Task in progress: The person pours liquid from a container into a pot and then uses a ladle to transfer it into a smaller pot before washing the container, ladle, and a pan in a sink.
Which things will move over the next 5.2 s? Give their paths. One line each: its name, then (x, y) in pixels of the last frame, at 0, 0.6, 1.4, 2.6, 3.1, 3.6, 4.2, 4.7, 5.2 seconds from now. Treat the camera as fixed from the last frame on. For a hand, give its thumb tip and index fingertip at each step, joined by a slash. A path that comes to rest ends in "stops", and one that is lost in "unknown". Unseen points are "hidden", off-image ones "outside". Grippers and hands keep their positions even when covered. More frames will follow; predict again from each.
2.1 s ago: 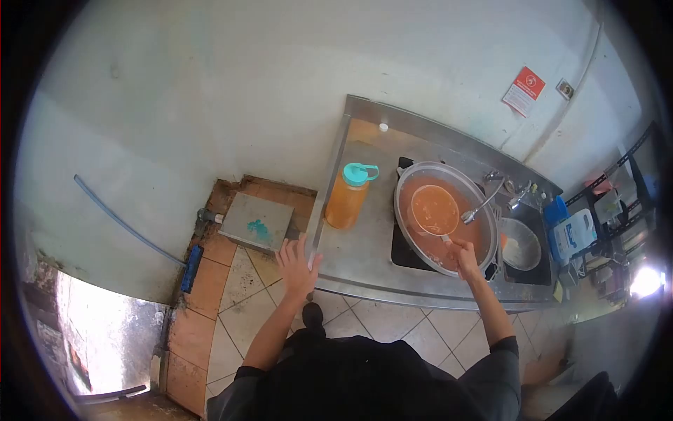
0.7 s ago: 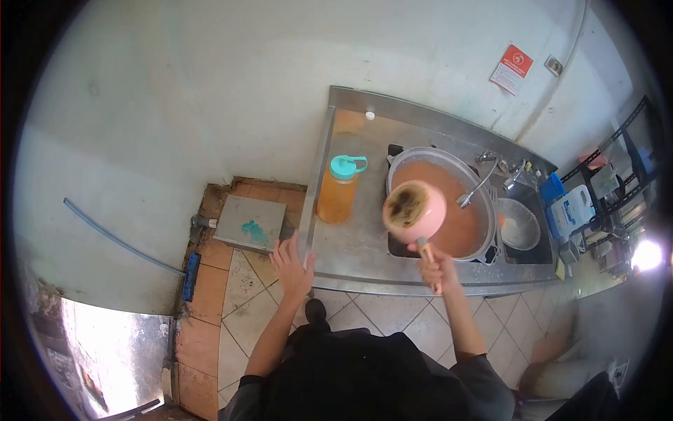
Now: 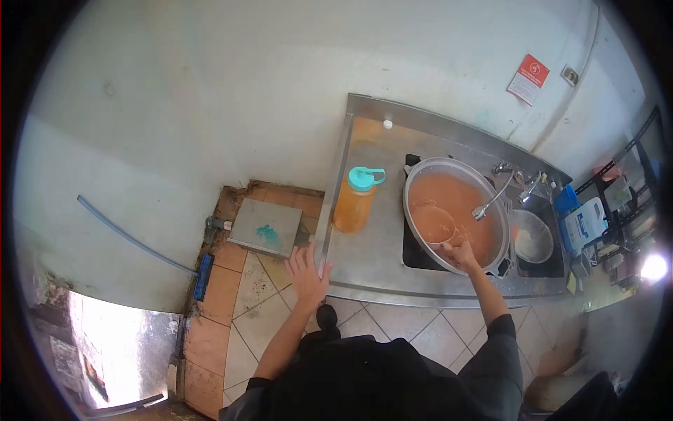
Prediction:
small pink saucepan: (433, 224) (425, 227) (381, 257) (409, 244) (402, 188) (382, 179) stops
translucent orange plastic bottle: (353, 205) (353, 205) (353, 205) (353, 205) (353, 205) (386, 195) (436, 237) (479, 292) (536, 324)
turquoise bottle lid: (362, 177) (362, 177) (362, 177) (362, 177) (362, 177) (395, 182) (444, 231) (497, 274) (550, 334)
right hand: (445, 249)/(446, 252) (445, 270)/(446, 258) (392, 300)/(395, 287) (420, 276)/(400, 275) (408, 226)/(417, 212) (401, 194)/(416, 172) (446, 227)/(459, 229) (493, 278)/(503, 270) (548, 342)/(556, 327)

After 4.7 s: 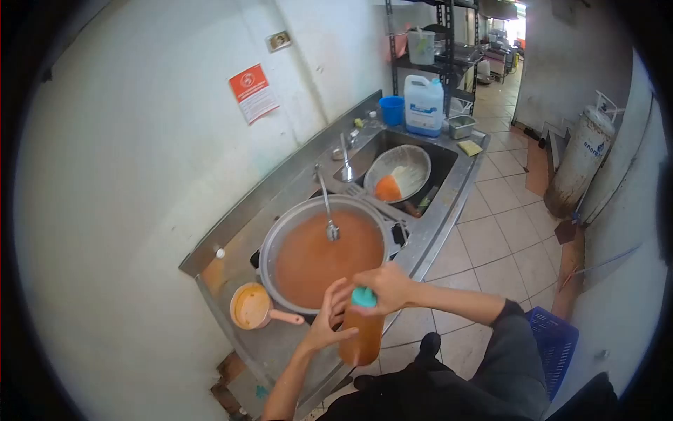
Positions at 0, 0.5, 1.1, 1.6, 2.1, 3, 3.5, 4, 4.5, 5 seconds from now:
translucent orange plastic bottle: (361, 334) (463, 257) (444, 203) (441, 173) (415, 181) (412, 180) (410, 171) (413, 170) (410, 172) (414, 177)
turquoise bottle lid: (364, 297) (491, 234) (454, 178) (451, 143) hidden hidden (464, 160) stops
flexible chrome faucet: (344, 154) (344, 154) (344, 154) (344, 154) (344, 154) (367, 146) (367, 146) (365, 158) stops
left hand: (365, 340)/(351, 289) (470, 272)/(473, 241) (447, 207)/(433, 189) (441, 169)/(447, 181) (406, 166)/(400, 179) (410, 172)/(384, 182) (411, 168)/(382, 170) (416, 169)/(388, 163) (413, 170)/(384, 167) (417, 172)/(385, 168)
right hand: (357, 313)/(360, 294) (493, 249)/(485, 229) (462, 190)/(445, 179) (461, 156)/(451, 149) (465, 167)/(453, 166) (368, 151)/(375, 156) (377, 151)/(376, 154) (361, 139)/(353, 138) (369, 142)/(361, 141) (415, 179)/(398, 181)

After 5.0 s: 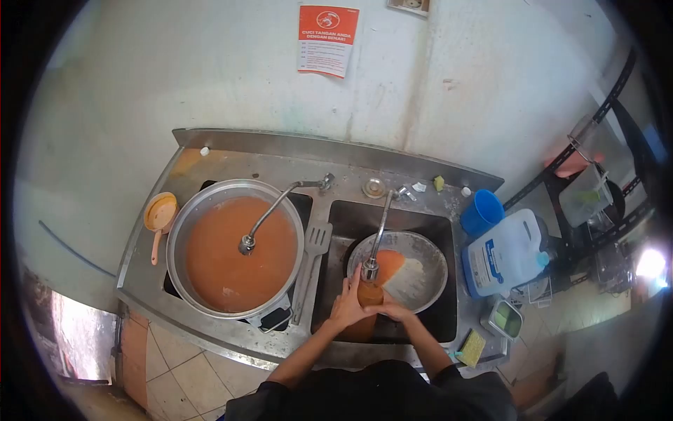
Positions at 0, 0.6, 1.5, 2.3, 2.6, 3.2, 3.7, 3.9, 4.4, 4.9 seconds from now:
translucent orange plastic bottle: (364, 310) (371, 313) (388, 311) (400, 278) (405, 289) (438, 306) (384, 329) (386, 326) (361, 308) (367, 315)
flexible chrome faucet: (382, 225) (384, 227) (377, 221) (371, 221) (371, 220) (377, 228) (387, 228) (386, 227) (357, 215) (381, 229)
left hand: (376, 310)/(356, 266) (385, 262)/(381, 260) (386, 260)/(381, 262) (372, 258)/(369, 262) (370, 259)/(368, 261) (379, 263)/(374, 263) (389, 274)/(382, 266) (390, 271)/(383, 266) (357, 249)/(353, 249) (386, 269)/(385, 265)
right hand: (366, 311)/(366, 286) (363, 303)/(374, 284) (380, 297)/(387, 278) (408, 264)/(416, 253) (387, 271)/(392, 262) (411, 297)/(415, 303) (367, 307)/(364, 301) (373, 297)/(369, 294) (353, 291)/(361, 278) (365, 306)/(373, 287)

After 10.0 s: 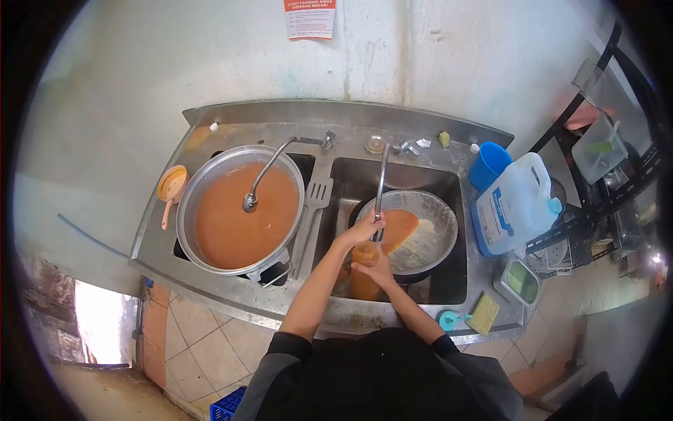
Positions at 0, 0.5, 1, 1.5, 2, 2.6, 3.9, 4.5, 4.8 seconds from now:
translucent orange plastic bottle: (365, 272) (367, 271) (367, 271) (417, 215) (402, 236) (378, 268) (371, 266) (385, 242) (393, 240)
flexible chrome faucet: (381, 183) (380, 182) (382, 182) (367, 173) (364, 174) (361, 166) stops
soapy green sponge: (517, 282) (517, 282) (517, 282) (517, 282) (517, 282) (517, 282) (385, 220) (413, 193) (410, 182)
left hand: (386, 220)/(384, 214) (385, 222)/(383, 216) (385, 222)/(382, 217) (364, 212)/(363, 208) (357, 213)/(346, 204) (375, 249)/(393, 253) (370, 230)/(378, 241) (396, 252)/(385, 219) (405, 250)/(395, 213)
right hand: (354, 264)/(365, 246) (361, 258)/(369, 244) (361, 259)/(368, 246) (423, 198)/(433, 187) (406, 207)/(409, 205) (418, 253)/(414, 258) (381, 240)/(387, 243) (405, 188)/(403, 180) (404, 186)/(400, 180)

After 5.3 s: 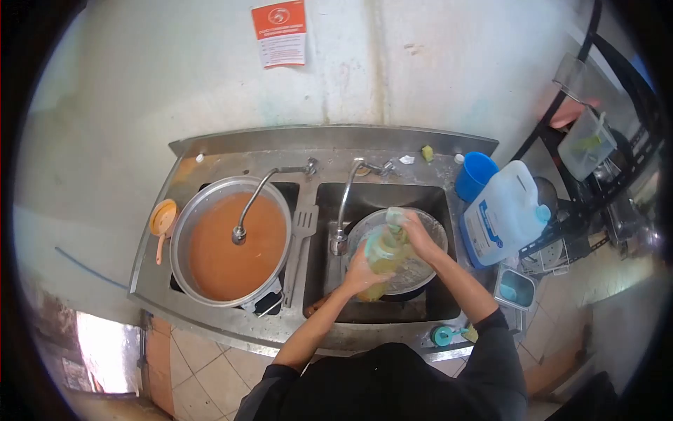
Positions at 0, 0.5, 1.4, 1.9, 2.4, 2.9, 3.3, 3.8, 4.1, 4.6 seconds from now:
translucent orange plastic bottle: (379, 266) (366, 279) (390, 285) (393, 277) (387, 284) (357, 279) (341, 286) (359, 290) stops
flexible chrome faucet: (345, 197) (345, 197) (345, 197) (345, 197) (345, 197) (345, 197) (345, 197) (376, 204) stops
soapy green sponge: (395, 221) (511, 292) (420, 242) (420, 219) (407, 244) (521, 291) (516, 293) stops
left hand: (393, 274)/(380, 240) (358, 256)/(376, 260) (406, 287)/(394, 254) (408, 283)/(395, 248) (405, 282)/(391, 252) (352, 257)/(343, 252) (345, 265)/(314, 237) (375, 285)/(370, 243) (381, 288)/(380, 243) (380, 288)/(377, 242)
right hand: (390, 224)/(388, 223) (514, 283)/(518, 282) (421, 227)/(417, 229) (401, 207)/(417, 214) (394, 244)/(401, 248) (517, 287)/(532, 277) (375, 246)/(368, 235) (372, 248)/(364, 249) (385, 272)/(388, 268) (391, 280)/(384, 263)

